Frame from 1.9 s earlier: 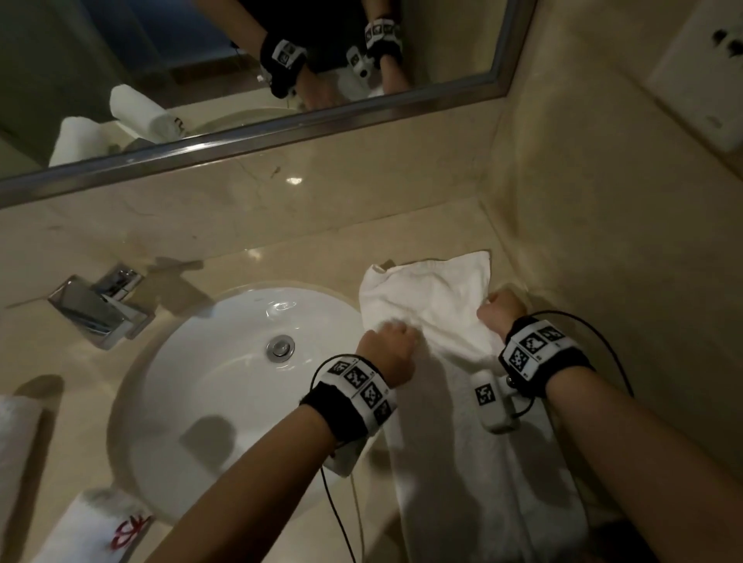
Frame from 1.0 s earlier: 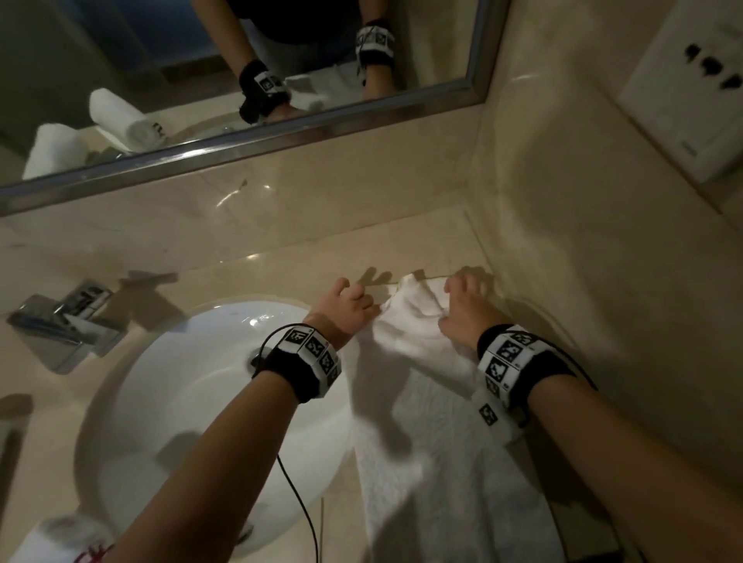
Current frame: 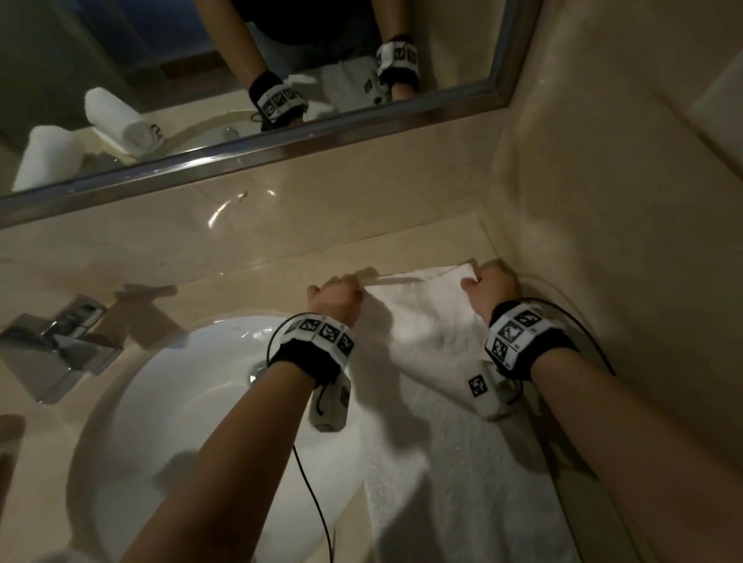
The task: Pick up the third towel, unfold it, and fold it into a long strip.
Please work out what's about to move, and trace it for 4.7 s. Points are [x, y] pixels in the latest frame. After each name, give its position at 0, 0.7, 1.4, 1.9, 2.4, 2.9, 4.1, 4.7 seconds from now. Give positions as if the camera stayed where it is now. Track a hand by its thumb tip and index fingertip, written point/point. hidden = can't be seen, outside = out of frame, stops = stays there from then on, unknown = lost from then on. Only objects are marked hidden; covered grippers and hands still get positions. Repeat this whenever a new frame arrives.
white towel: [450, 427] [436, 418] [433, 420] [441, 426] [439, 437] [438, 455] [428, 462] [430, 445]
left hand: [357, 288]/[357, 287] [342, 283]/[343, 289] [338, 283]/[332, 283] [356, 297]/[365, 270] [393, 331]/[391, 291] [352, 399]/[340, 402] [355, 452]/[345, 454] [358, 356]/[363, 318]
right hand: [464, 278]/[476, 284] [450, 270]/[456, 267] [450, 279]/[466, 283] [454, 280]/[465, 299] [453, 313]/[478, 312] [472, 373]/[484, 368] [483, 391]/[496, 372] [468, 332]/[488, 298]

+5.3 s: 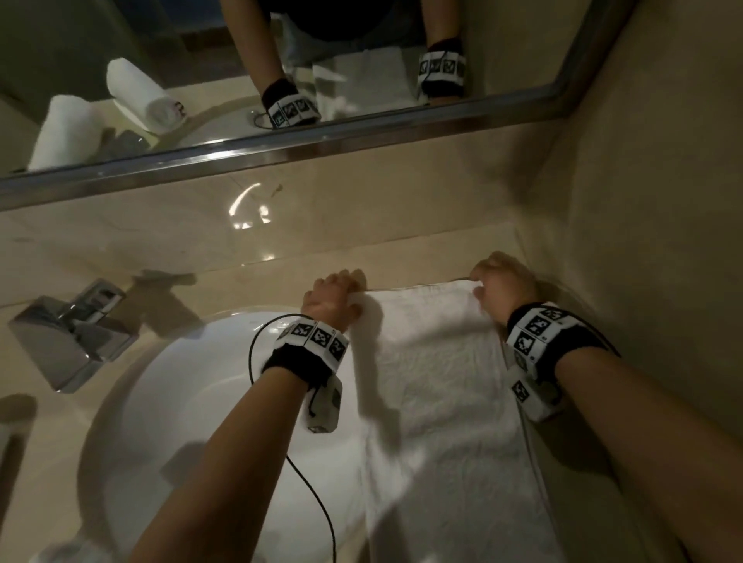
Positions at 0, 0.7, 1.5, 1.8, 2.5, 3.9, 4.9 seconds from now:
white towel: [446, 435] [441, 443] [443, 438] [441, 442] [446, 452] [450, 416] [452, 413]
left hand: [357, 305]/[355, 283] [341, 324]/[348, 323] [372, 300]/[373, 288] [380, 306]/[386, 291] [379, 318]/[382, 308] [374, 271]/[372, 259] [363, 286]/[360, 277]
right hand: [477, 285]/[471, 273] [503, 341]/[495, 324] [482, 287]/[476, 285] [477, 300]/[470, 299] [483, 311]/[481, 317] [463, 254]/[456, 247] [462, 267]/[461, 260]

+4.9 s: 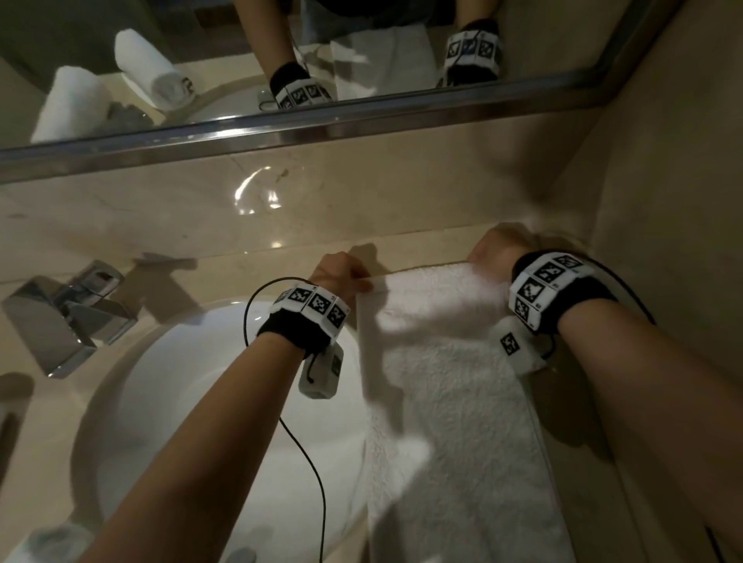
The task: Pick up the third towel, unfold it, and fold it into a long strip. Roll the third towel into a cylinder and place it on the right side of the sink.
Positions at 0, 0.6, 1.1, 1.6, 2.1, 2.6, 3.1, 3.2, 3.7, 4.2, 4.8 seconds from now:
white towel: [455, 418] [453, 433] [456, 434] [454, 434] [455, 448] [463, 468] [462, 458] [457, 451] [458, 426] [460, 443] [464, 442]
left hand: [369, 281]/[367, 271] [368, 312]/[363, 313] [362, 305]/[371, 304] [371, 302]/[375, 290] [371, 346]/[376, 335] [373, 323]/[379, 318] [372, 338]/[379, 303] [373, 330]/[377, 294] [375, 288]/[371, 268] [385, 328]/[382, 331] [385, 310]/[379, 296]
right hand: [474, 266]/[474, 259] [485, 287]/[484, 278] [477, 288]/[493, 290] [475, 297]/[473, 285] [468, 314]/[473, 302] [498, 315]/[487, 313] [483, 308]/[479, 304] [480, 304]/[477, 296] [486, 277]/[476, 256] [482, 296]/[483, 298] [492, 287]/[489, 282]

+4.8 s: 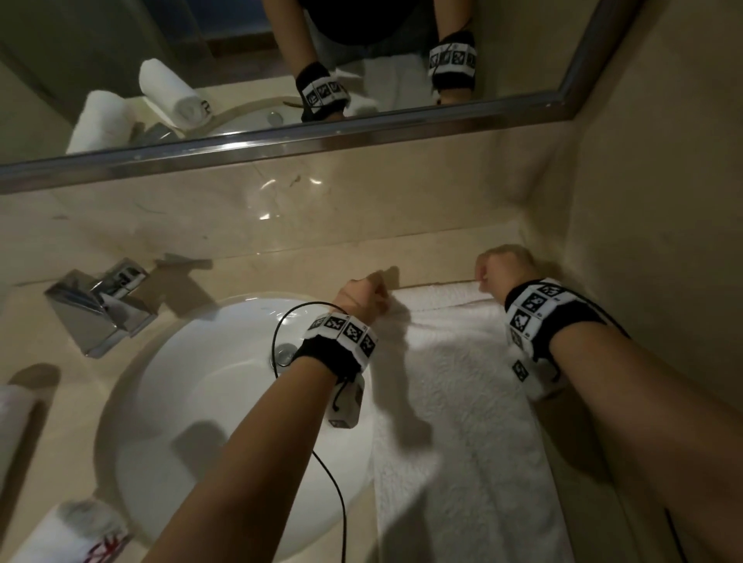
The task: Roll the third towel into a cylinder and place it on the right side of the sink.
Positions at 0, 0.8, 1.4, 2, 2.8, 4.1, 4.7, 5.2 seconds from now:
white towel: [460, 424] [463, 444] [468, 452] [465, 453] [462, 441] [465, 418] [464, 423] [468, 436]
left hand: [386, 303]/[380, 291] [382, 326]/[380, 310] [388, 322]/[382, 319] [390, 332]/[389, 319] [384, 321]/[390, 288] [392, 305]/[375, 317] [398, 299]/[401, 285] [396, 316]/[403, 295]
right hand: [483, 282]/[480, 279] [494, 312]/[479, 308] [498, 316]/[495, 319] [484, 318]/[474, 298] [483, 312]/[470, 301] [488, 301]/[489, 316] [473, 295]/[474, 289] [476, 310]/[479, 295]

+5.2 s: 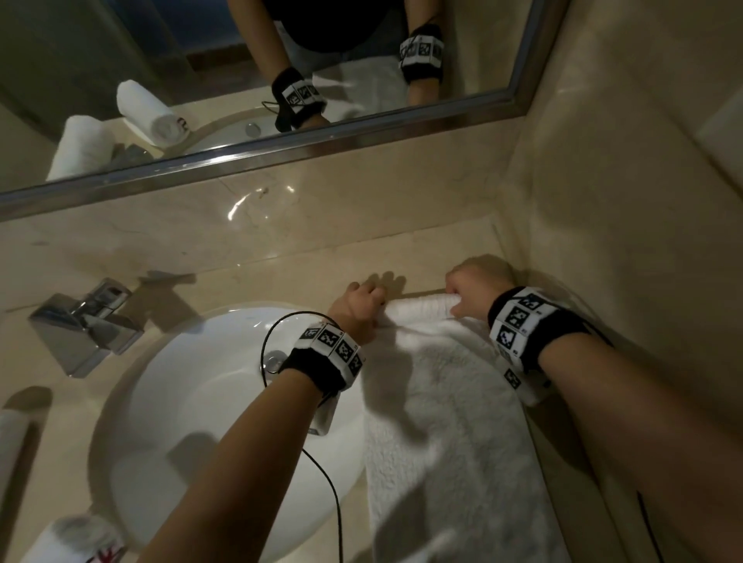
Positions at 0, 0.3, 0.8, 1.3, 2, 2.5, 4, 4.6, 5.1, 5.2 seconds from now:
white towel: [448, 430] [450, 443] [454, 458] [455, 447] [441, 393] [434, 357] [435, 357] [431, 356] [437, 354] [437, 353]
left hand: [374, 317]/[380, 296] [379, 347]/[377, 356] [385, 343]/[393, 325] [397, 352]/[413, 306] [418, 295]/[438, 265] [415, 260]/[402, 224] [414, 285]/[411, 252] [420, 285]/[408, 242] [359, 246]/[362, 233] [356, 239]/[358, 229]
right hand: [450, 306]/[453, 291] [464, 324]/[454, 312] [476, 370]/[477, 345] [495, 324]/[494, 306] [486, 277]/[479, 263] [476, 250]/[475, 233] [462, 250]/[479, 235] [455, 228]/[474, 231] [469, 225]/[474, 213] [469, 224]/[467, 218]

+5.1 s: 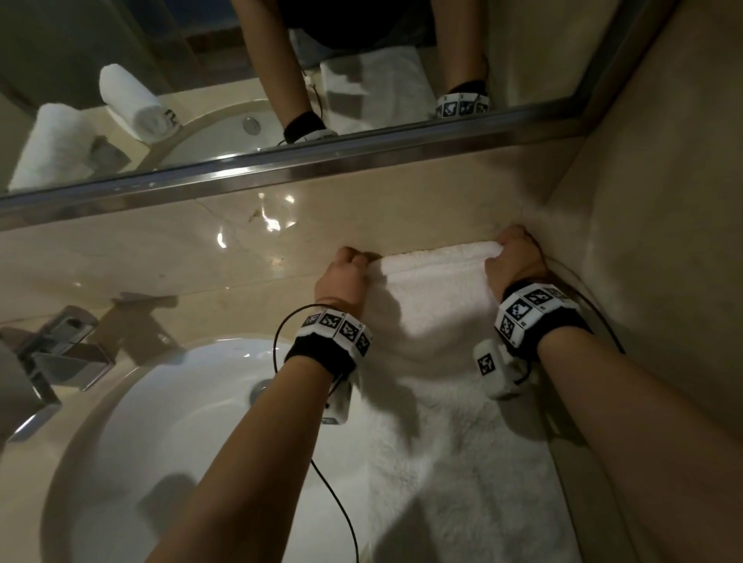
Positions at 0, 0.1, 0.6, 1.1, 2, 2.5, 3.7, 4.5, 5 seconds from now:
white towel: [455, 406] [455, 406] [450, 410] [453, 423] [454, 439] [459, 446] [454, 431] [453, 437] [457, 445]
left hand: [367, 274]/[371, 256] [365, 265]/[367, 252] [356, 281]/[360, 263] [355, 271]/[367, 259] [361, 308]/[357, 312] [352, 313]/[360, 289] [363, 312]/[358, 319] [371, 314]/[371, 292] [362, 332]/[361, 322]
right hand: [497, 254]/[503, 238] [498, 252]/[495, 243] [506, 302]/[505, 300] [493, 262]/[490, 265] [487, 284]/[485, 287] [488, 290]/[490, 294] [439, 296]/[427, 279] [450, 291]/[425, 288] [465, 305]/[453, 289]

